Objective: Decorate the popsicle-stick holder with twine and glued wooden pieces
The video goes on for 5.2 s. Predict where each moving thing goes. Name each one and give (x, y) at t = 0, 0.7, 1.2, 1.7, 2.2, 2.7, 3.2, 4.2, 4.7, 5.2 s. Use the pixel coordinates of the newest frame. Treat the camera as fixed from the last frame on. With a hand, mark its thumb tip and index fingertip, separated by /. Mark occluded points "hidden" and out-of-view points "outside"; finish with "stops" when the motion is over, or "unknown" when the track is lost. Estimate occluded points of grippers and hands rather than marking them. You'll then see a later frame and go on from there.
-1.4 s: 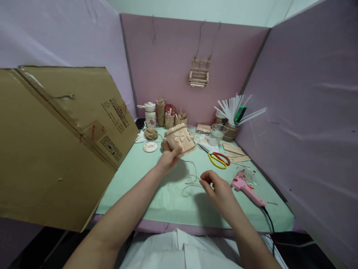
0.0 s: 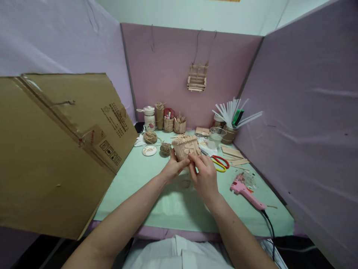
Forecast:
loose length of twine: (187, 181) (185, 181) (185, 180) (186, 181) (185, 180) (192, 176) (197, 173) stops
left hand: (190, 159)/(181, 147) (191, 160)/(182, 147) (191, 161)/(182, 147) (192, 161)/(183, 147) (186, 154)/(183, 143) (187, 155)/(184, 143) (186, 155)/(185, 145) (187, 154)/(191, 149) (191, 158)/(188, 145) (191, 159)/(188, 146)
right hand: (191, 161)/(187, 156) (191, 162)/(189, 153) (192, 164)/(189, 155) (194, 164)/(191, 154) (189, 178)/(194, 172) (199, 175)/(198, 178) (207, 166)/(206, 168) (207, 163)/(202, 164) stops

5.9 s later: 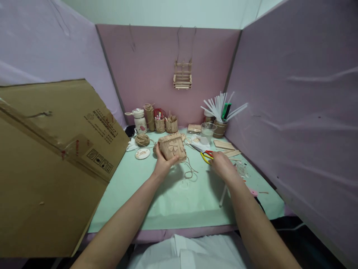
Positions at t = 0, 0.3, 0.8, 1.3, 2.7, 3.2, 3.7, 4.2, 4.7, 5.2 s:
popsicle-stick holder: (172, 148) (171, 148) (167, 146) (164, 144) hidden hidden (170, 145) (172, 147) (175, 148) (176, 148)
loose length of twine: (189, 171) (189, 172) (187, 172) (184, 168) hidden hidden (182, 175) stops
red and yellow scissors: (204, 154) (203, 154) (202, 155) (193, 178) (189, 181) (191, 180) (197, 175) (194, 166) (198, 170) (198, 170)
pink hot glue gun: (252, 193) (252, 193) (252, 193) (252, 193) (252, 193) (252, 193) (252, 193) (252, 193) (234, 178) (234, 178)
left hand: (178, 157)/(158, 141) (177, 155)/(158, 141) (173, 152)/(155, 141) (170, 150)/(151, 141) unknown
right hand: (209, 160)/(208, 158) (206, 157)/(209, 155) (209, 159)/(210, 155) (192, 177)/(191, 184) (185, 185)/(191, 188) (186, 184)/(193, 188) (194, 176)/(198, 181) (200, 171)/(200, 170) (232, 181)/(236, 178) (234, 180)/(238, 182)

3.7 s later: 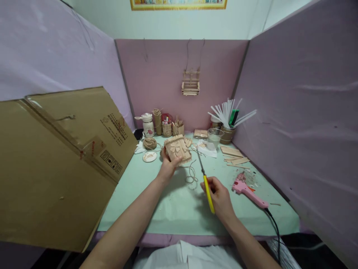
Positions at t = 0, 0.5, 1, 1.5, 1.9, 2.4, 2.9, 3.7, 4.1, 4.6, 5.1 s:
popsicle-stick holder: (177, 149) (179, 151) (183, 152) (184, 152) (184, 152) (182, 151) (182, 152) (186, 156) (188, 157) stops
red and yellow scissors: (205, 179) (201, 171) (202, 182) stops
pink hot glue gun: (245, 189) (245, 189) (242, 186) (243, 186) (239, 178) (230, 176) (235, 179) (243, 188) stops
left hand: (181, 155)/(169, 143) (182, 156)/(172, 145) (183, 157)/(181, 147) (181, 157)/(183, 146) (183, 159)/(175, 143) (181, 157)/(177, 144) (180, 155)/(180, 147) (188, 162)/(179, 147) stops
right hand: (201, 181)/(205, 186) (206, 177)/(207, 176) (240, 189)/(245, 187) (243, 188)/(247, 191) (240, 183)/(226, 181) (229, 181)/(222, 181) (236, 182)/(235, 178) (194, 166)/(193, 168) (196, 167)/(196, 171) (199, 169)/(198, 172) (199, 171)/(197, 171)

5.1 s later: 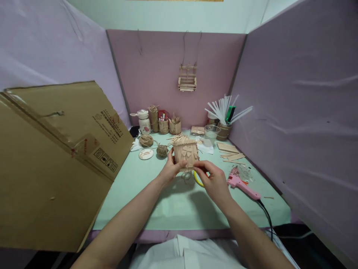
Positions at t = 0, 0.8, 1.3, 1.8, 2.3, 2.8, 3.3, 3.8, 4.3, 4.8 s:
pink hot glue gun: (239, 183) (239, 183) (239, 183) (239, 183) (239, 183) (239, 183) (236, 181) (225, 178) (205, 179) hidden
right hand: (195, 167)/(193, 168) (194, 165)/(193, 167) (195, 164)/(195, 166) (192, 171)/(191, 163) (192, 172)/(190, 161) (218, 169)/(217, 163) (238, 185)/(241, 184) (227, 182)/(215, 185) (208, 188)/(199, 174) unknown

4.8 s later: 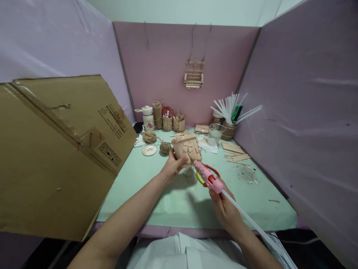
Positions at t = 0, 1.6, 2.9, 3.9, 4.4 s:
popsicle-stick holder: (186, 150) hidden (189, 154) (194, 154) (194, 155)
pink hot glue gun: hidden (217, 180) (248, 191) stops

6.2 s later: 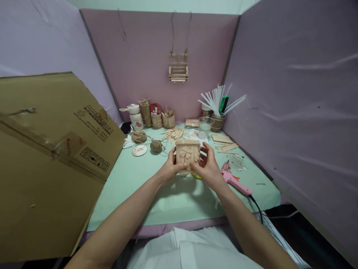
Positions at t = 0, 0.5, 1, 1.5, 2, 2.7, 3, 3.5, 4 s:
popsicle-stick holder: (188, 155) (187, 155) (187, 155) (183, 153) stops
pink hot glue gun: (233, 179) (233, 179) (233, 179) (233, 179) (230, 176) (235, 168) (238, 167) (221, 175) (218, 176)
left hand: (188, 163)/(179, 146) (188, 163)/(178, 145) (191, 164)/(180, 146) (185, 158)/(179, 148) (185, 158)/(176, 146) (184, 156)/(175, 146) (185, 157)/(175, 144) (185, 162)/(171, 139) (185, 162)/(171, 140)
right hand: (191, 162)/(202, 142) (191, 162)/(200, 144) (191, 162)/(199, 145) (213, 164)/(212, 156) (230, 181)/(232, 176) (232, 172)/(230, 175) (237, 171)/(220, 174) (223, 181)/(208, 180) (220, 182)/(207, 181)

